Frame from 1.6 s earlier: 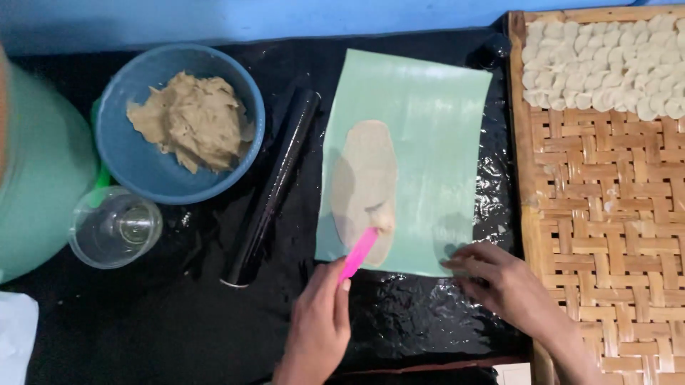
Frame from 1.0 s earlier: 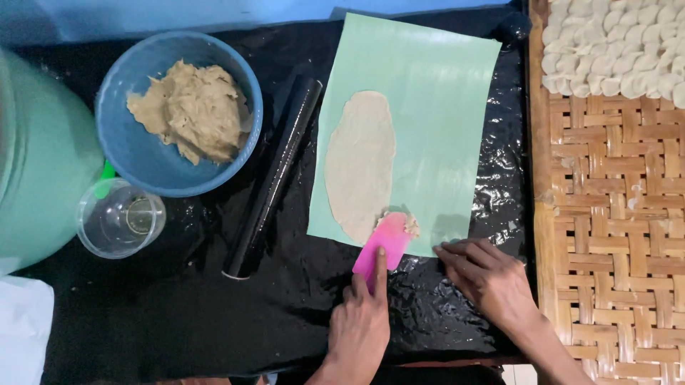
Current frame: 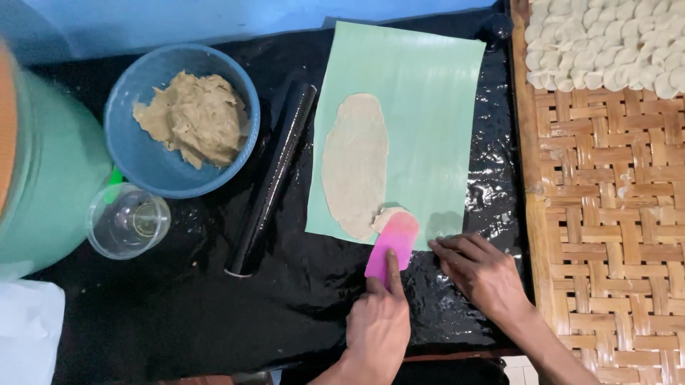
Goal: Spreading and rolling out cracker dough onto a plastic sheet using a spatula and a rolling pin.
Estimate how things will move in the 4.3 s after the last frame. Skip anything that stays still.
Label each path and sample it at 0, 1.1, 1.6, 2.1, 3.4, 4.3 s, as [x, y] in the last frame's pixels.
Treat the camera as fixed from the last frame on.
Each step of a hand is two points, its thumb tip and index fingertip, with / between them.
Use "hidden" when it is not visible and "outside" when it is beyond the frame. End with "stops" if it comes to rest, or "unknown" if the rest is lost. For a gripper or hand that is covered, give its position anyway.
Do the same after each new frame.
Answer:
pink spatula: [389, 255] [388, 253] [400, 261] [402, 251] [215, 115] [165, 144]
black rolling pin: [272, 179] [272, 179] [272, 179] [272, 179] [272, 179] [371, 232]
left hand: [390, 304]/[381, 250] [386, 294]/[388, 235] [407, 306]/[397, 238] [411, 291]/[397, 230] [207, 165]/[192, 137] [342, 249]/[353, 211]
right hand: [444, 262]/[433, 242] [445, 269]/[433, 247] [445, 268]/[435, 247] [447, 269]/[436, 247] [449, 267]/[436, 247] [484, 238]/[501, 208]

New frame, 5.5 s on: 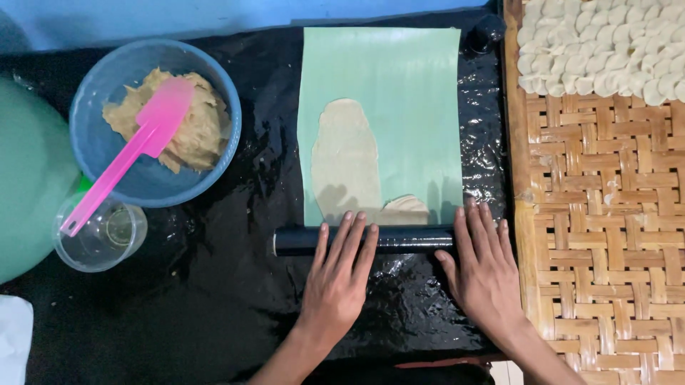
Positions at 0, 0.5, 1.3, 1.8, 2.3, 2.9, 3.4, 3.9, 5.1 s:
black rolling pin: [380, 240] [385, 206] [382, 208] [382, 239] [382, 243] [383, 244] [387, 214] [387, 230] [384, 185]
left hand: [364, 263]/[372, 224] [389, 185]/[366, 140] [386, 227]/[378, 189] [393, 253]/[377, 205] [390, 259]/[372, 212] [379, 259]/[381, 228] [397, 200]/[375, 155] [373, 247]/[375, 206] [397, 157]/[370, 112]
right hand: [438, 250]/[463, 208] [441, 176]/[451, 138] [461, 188]/[460, 170] [444, 235]/[454, 196] [437, 245]/[460, 201] [437, 258]/[458, 217] [438, 199]/[457, 155] [441, 242]/[465, 201] [441, 142]/[455, 104]

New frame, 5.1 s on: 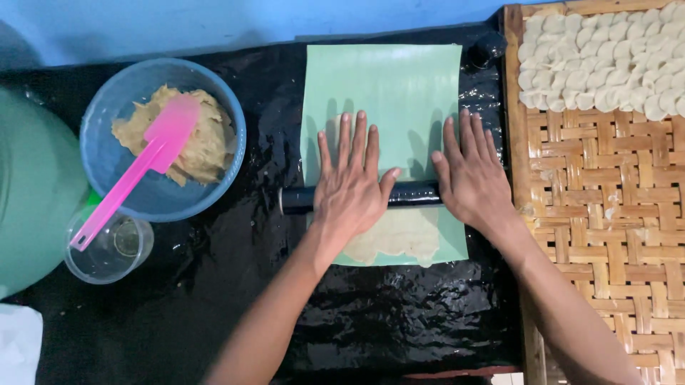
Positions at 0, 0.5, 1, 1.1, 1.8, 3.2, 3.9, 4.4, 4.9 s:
black rolling pin: [383, 196] [384, 173] [385, 167] [382, 187] [381, 162] [362, 216] [377, 227] [373, 211] [381, 184]
left hand: [395, 168]/[370, 125] [388, 131]/[372, 110] [377, 187]/[366, 153] [373, 202]/[365, 171] [383, 126]/[359, 81] [364, 233]/[351, 199] [375, 233]/[369, 195] [373, 208]/[359, 168] [384, 174]/[363, 132]
right hand: [438, 154]/[451, 118] [461, 81]/[474, 62] [461, 149]/[461, 139] [448, 178]/[456, 161] [435, 124]/[451, 87] [437, 269]/[446, 242] [448, 236]/[458, 200] [436, 202]/[454, 164] [426, 178]/[442, 137]

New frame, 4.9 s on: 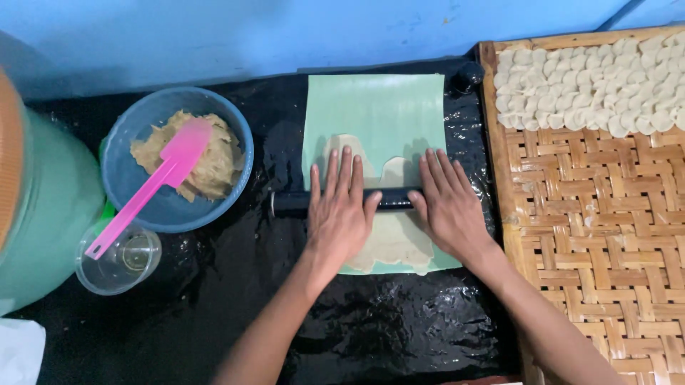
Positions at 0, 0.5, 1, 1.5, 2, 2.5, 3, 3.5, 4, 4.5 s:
pink spatula: [163, 174] [163, 174] [163, 174] [163, 174] [163, 174] [163, 174] [167, 168] [184, 133] [196, 136] [192, 113]
black rolling pin: [372, 200] [370, 210] [367, 159] [375, 155] [346, 185] [262, 218] stops
light green plastic sheet with dough: [378, 171] [378, 171] [378, 171] [394, 194] [382, 228] stops
left hand: [375, 191]/[354, 155] [362, 229]/[363, 199] [379, 135]/[351, 99] [375, 172]/[367, 143] [350, 206]/[341, 176] [230, 203]/[207, 195] [156, 177]/[156, 165] [155, 134]/[153, 133] [189, 147]/[175, 158] [190, 137]/[177, 143]
right hand: [413, 193]/[426, 156] [410, 218]/[422, 177] [404, 123]/[406, 96] [407, 107]/[397, 87] [422, 126]/[420, 102] [403, 137]/[398, 119] [410, 135]/[400, 122] stops

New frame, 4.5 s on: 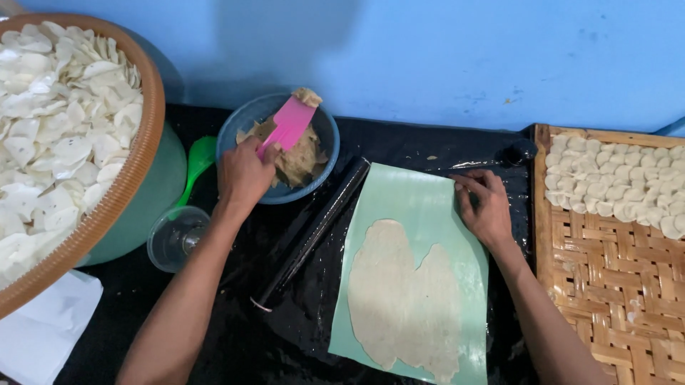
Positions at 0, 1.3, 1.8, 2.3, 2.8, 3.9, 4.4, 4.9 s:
pink spatula: [283, 130] [392, 278] [396, 276] [399, 273] [403, 262] [274, 176] stops
black rolling pin: [311, 234] [311, 234] [311, 234] [311, 234] [311, 234] [311, 234] [331, 254] [388, 298]
light green plastic sheet with dough: [412, 269] [423, 282] stops
left hand: [275, 150]/[262, 152] [363, 319]/[396, 274] [372, 309]/[405, 265] [383, 313]/[411, 264] [386, 302]/[414, 256] [312, 223]/[305, 211] [330, 274]/[313, 239] [368, 310]/[380, 280]
right hand: [460, 190]/[454, 179] [462, 186]/[459, 177] [462, 187]/[459, 178] [462, 188]/[460, 179] [461, 190]/[459, 182] [452, 203]/[448, 195] [470, 207]/[470, 183] [499, 234]/[510, 205]

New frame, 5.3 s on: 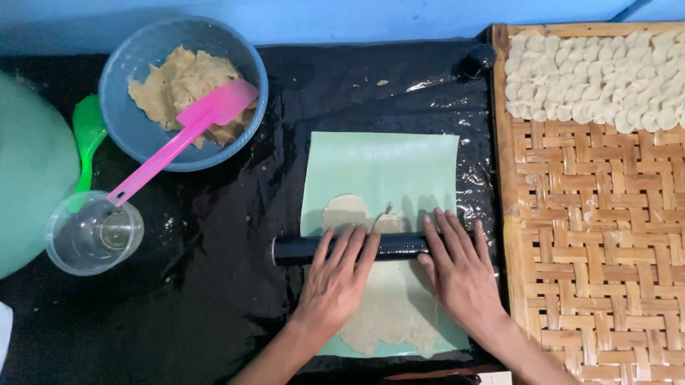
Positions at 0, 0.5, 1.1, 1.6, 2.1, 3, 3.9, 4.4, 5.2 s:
black rolling pin: [379, 247] [379, 216] [379, 233] [378, 248] [382, 212] [388, 208] [386, 222] [387, 196] [386, 166]
left hand: [362, 266]/[373, 231] [388, 205]/[366, 158] [388, 233]/[364, 187] [368, 271]/[360, 240] [376, 197]/[359, 158] [365, 227]/[363, 196] [364, 251]/[352, 209] [378, 187]/[354, 139] [384, 134]/[358, 91]
right hand: [425, 253]/[429, 215] [417, 196]/[425, 156] [415, 226]/[429, 183] [415, 263]/[440, 217] [420, 200]/[433, 161] [418, 220]/[431, 184] [420, 243]/[431, 202] [416, 182]/[434, 140] [422, 129]/[432, 94]

